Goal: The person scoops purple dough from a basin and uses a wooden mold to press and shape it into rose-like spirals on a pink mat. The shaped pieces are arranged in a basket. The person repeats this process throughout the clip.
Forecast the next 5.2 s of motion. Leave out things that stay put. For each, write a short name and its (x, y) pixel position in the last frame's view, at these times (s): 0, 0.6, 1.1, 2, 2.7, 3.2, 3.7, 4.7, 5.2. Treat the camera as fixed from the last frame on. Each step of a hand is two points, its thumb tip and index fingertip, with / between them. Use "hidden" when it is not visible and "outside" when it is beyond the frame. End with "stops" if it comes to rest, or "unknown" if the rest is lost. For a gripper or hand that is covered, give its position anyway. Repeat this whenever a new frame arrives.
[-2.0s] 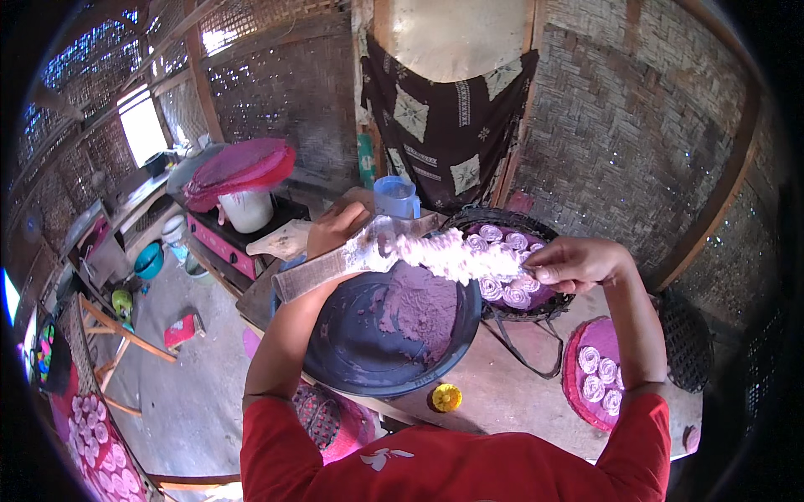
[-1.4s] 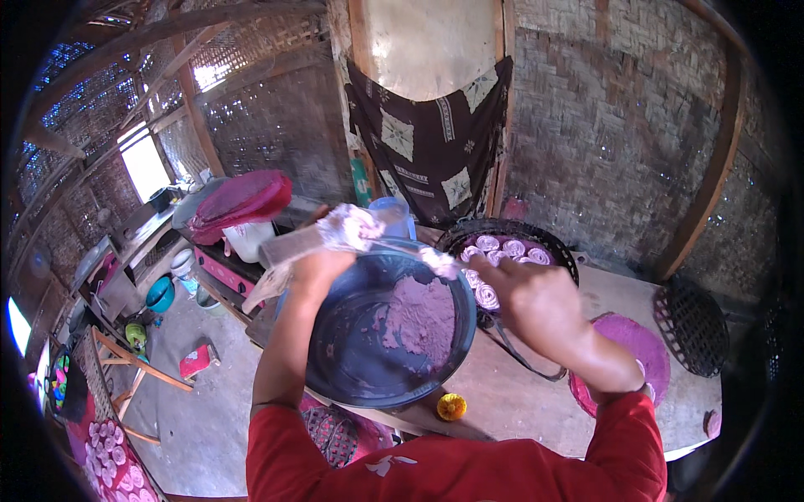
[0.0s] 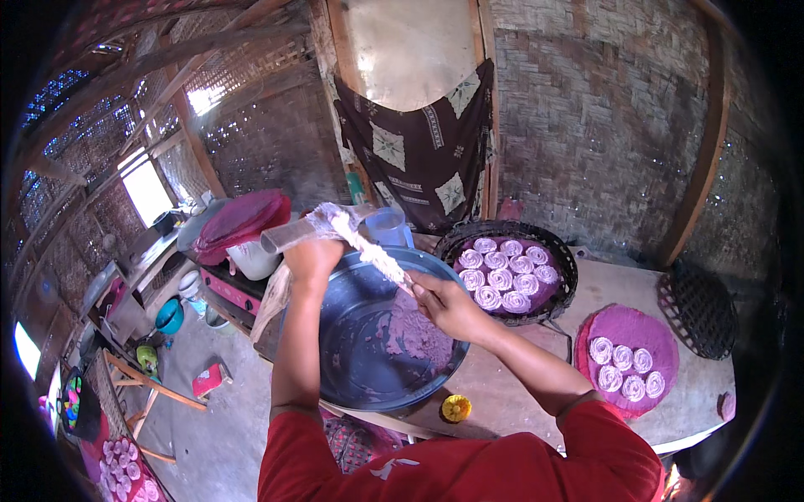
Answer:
wooden mold handle with metal dough barrel: (329, 222) (273, 238) (505, 363) (688, 398) (724, 379) (676, 389) (674, 379) (642, 357) (639, 354)
wooden mold handle with white plunger: (274, 299) (411, 341) (618, 303) (723, 409) (749, 390) (719, 390) (710, 352) (660, 341) (655, 341)
narrow spatula with wooden handle: (389, 266) (463, 302) stops
round pink mat: (627, 360) (627, 360) (627, 360) (626, 363) (607, 375) (635, 358) stops
left hand: (341, 225)/(329, 218) (302, 262)/(308, 260) (522, 366)/(511, 346) (652, 390)/(660, 367) (561, 398)/(570, 394) (664, 318)/(664, 283) (699, 279)/(713, 269) (588, 284)/(614, 283) (588, 278)/(612, 282)
right hand: (417, 286)/(404, 269) (449, 290)/(381, 325) (598, 360)/(611, 283) (705, 450)/(676, 412) (727, 434)/(712, 383) (710, 416)/(670, 394) (704, 391)/(648, 408) (683, 359)/(658, 377) (677, 362)/(657, 382)

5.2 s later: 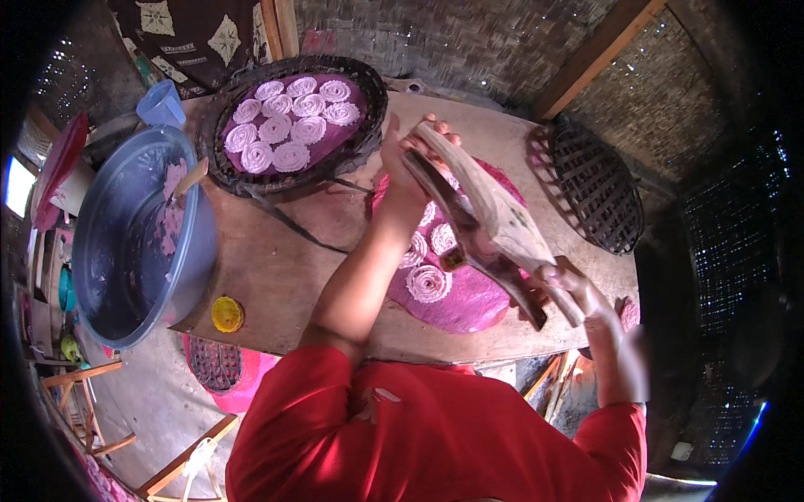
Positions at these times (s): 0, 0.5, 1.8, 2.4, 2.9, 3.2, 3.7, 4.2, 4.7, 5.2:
wooden mold handle with metal dough barrel: (475, 241) (454, 262) (512, 282) (512, 289) (491, 286) (490, 284) (518, 256) (514, 245) (516, 257) (511, 267)
wooden mold handle with white plunger: (505, 223) (479, 241) (535, 267) (536, 278) (511, 267) (507, 264) (541, 244) (532, 234) (535, 244) (528, 254)
left hand: (387, 115)/(427, 121) (373, 151)/(390, 149) (437, 150)/(467, 165) (444, 155)/(477, 172) (421, 156)/(438, 169) (420, 155)/(434, 169) (447, 111)/(488, 139) (439, 132)/(467, 148) (446, 135)/(464, 151) (450, 150)/(461, 170)
right hand: (543, 271)/(513, 284) (499, 253)/(450, 276) (571, 288)/(538, 315) (573, 300)/(550, 332) (546, 285)/(501, 290) (503, 293)/(473, 295) (578, 260)/(535, 288) (565, 244)/(541, 283) (566, 253)/(555, 301) (556, 270)/(549, 309)

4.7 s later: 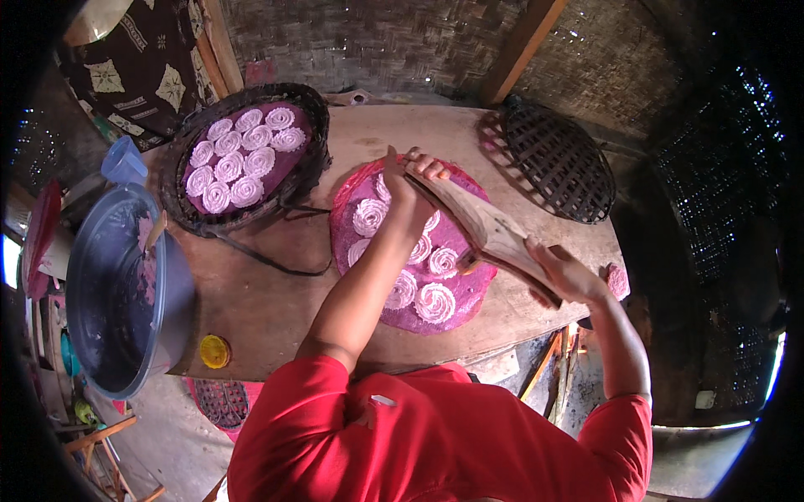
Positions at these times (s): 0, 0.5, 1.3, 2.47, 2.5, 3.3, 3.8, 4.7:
wooden mold handle with metal dough barrel: (477, 248) (475, 259) (476, 252) (363, 322) (354, 325) (123, 320) (36, 307) (71, 287)
wooden mold handle with white plunger: (495, 232) (490, 243) (497, 234) (376, 299) (367, 302) hidden (69, 235) (51, 310)
narrow spatula with wooden handle: (155, 233) (155, 233) (155, 233) (155, 233) (155, 233) (155, 233) (155, 233) (157, 291)
left hand: (389, 142)/(408, 154) (396, 156)/(408, 173) (382, 132)/(396, 152) (343, 312)/(356, 274) (368, 339)/(364, 298) (126, 333)/(121, 332) (36, 302)/(32, 284) (68, 273)/(56, 260)
right hand: (527, 235)/(527, 284) (521, 254)/(524, 293) (469, 256)/(469, 248) (403, 345)/(403, 307) (397, 348)/(398, 303) unknown

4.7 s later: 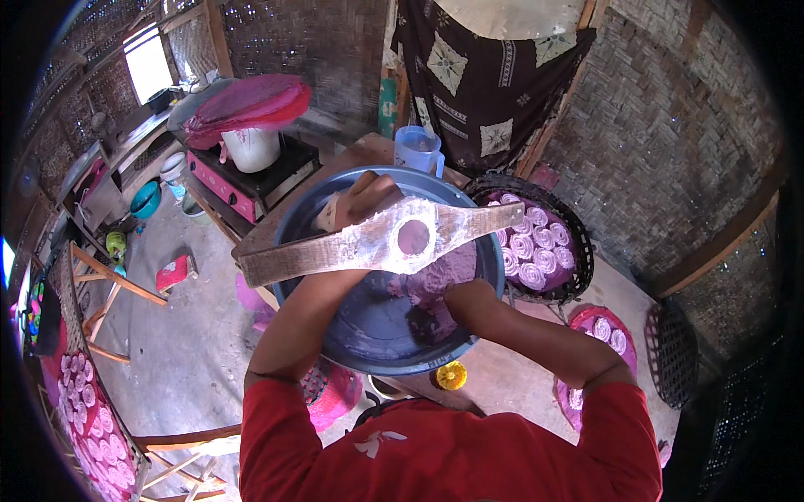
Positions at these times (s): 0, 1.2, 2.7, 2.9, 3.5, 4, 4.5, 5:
wooden mold handle with metal dough barrel: (410, 236) (404, 211) (422, 182) (388, 157) (382, 140) (330, 113) (369, 150) (535, 340)
wooden mold handle with white plunger: (329, 216) (290, 210) (299, 219) (286, 222) (289, 215) (251, 198) (470, 307) (642, 325)
narrow spatula with wooden handle: (437, 297) (440, 304) (520, 201) (512, 213) (472, 183) (471, 258) (499, 257) (499, 257)
left hand: (414, 221)/(413, 197) (399, 210)/(393, 198) (440, 186)/(432, 172) (414, 161)/(404, 149) (403, 139)/(391, 127) (341, 116)/(327, 94) (382, 175)/(394, 173) (548, 357)/(549, 327)
right hand: (455, 307)/(454, 304) (463, 309)/(451, 303) (547, 244)/(532, 204) (559, 259)/(545, 216) (487, 237)/(482, 207) (470, 261)/(463, 247) (507, 275)/(440, 301) (609, 390)/(647, 310)

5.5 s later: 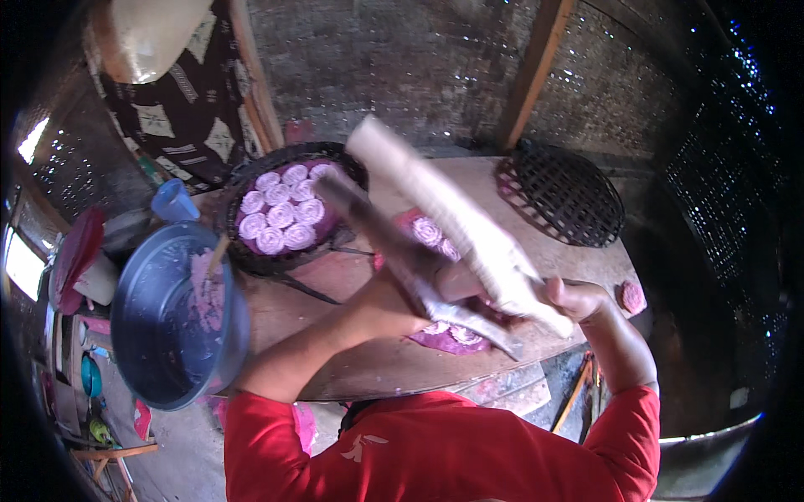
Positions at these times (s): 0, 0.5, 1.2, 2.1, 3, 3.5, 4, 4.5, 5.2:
wooden mold handle with metal dough barrel: (427, 282) (537, 234) (502, 227) (497, 240) (504, 241) (523, 261) (525, 259) (524, 273) (523, 271)
wooden mold handle with white plunger: (484, 245) (578, 213) (518, 211) (513, 226) (522, 227) (542, 250) (544, 245) (540, 262) (542, 258)
left hand: (458, 318)/(473, 284) (500, 108)/(540, 120) (436, 160)/(456, 161) (440, 163)/(452, 169) (438, 150)/(454, 159) (467, 183)/(484, 188) (470, 171)/(486, 179) (474, 184)/(487, 196) (471, 176)/(477, 189)
right hand: (546, 277)/(480, 292) (609, 235)/(546, 274) (545, 218)/(532, 254) (540, 238)/(533, 272) (551, 239)/(527, 264) (567, 254)/(557, 296) (573, 252)/(564, 293) (565, 278)/(559, 311) (533, 290)/(523, 299)

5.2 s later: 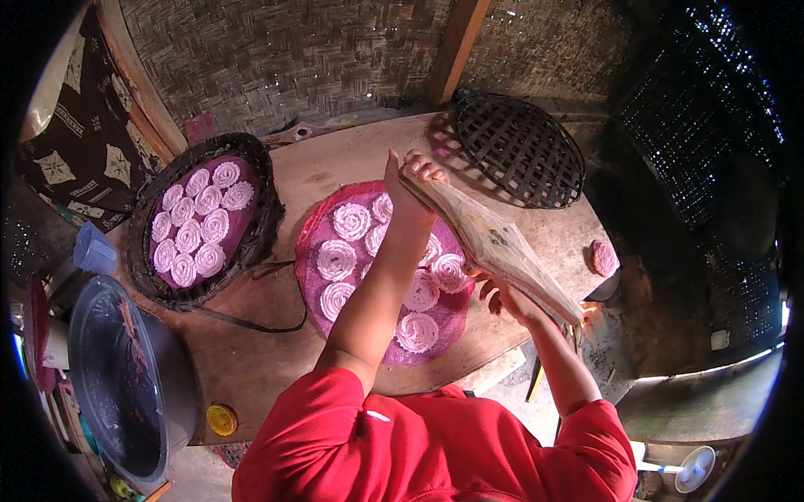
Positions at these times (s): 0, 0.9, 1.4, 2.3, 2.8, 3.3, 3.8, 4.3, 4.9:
wooden mold handle with metal dough barrel: (475, 260) (415, 397) (268, 369) hidden (80, 384) (52, 373) (58, 351) (42, 322) (32, 323)
wooden mold handle with white plunger: (496, 241) (410, 353) (296, 487) (64, 413) (75, 418) hidden hidden (74, 430) (67, 422)
narrow spatula with wooden handle: (127, 320) (127, 320) (127, 320) (142, 313) (147, 349) (123, 381) (42, 363) hidden (47, 367)
left hand: (394, 149)/(403, 165) (428, 357)/(438, 322) (327, 432)/(326, 431) unknown
right hand: (490, 272)/(478, 281) (494, 361)/(467, 340) (303, 484)/(226, 482) (149, 326)/(143, 306) (167, 353)/(167, 347) (120, 374)/(130, 355) (58, 345)/(38, 330) unknown

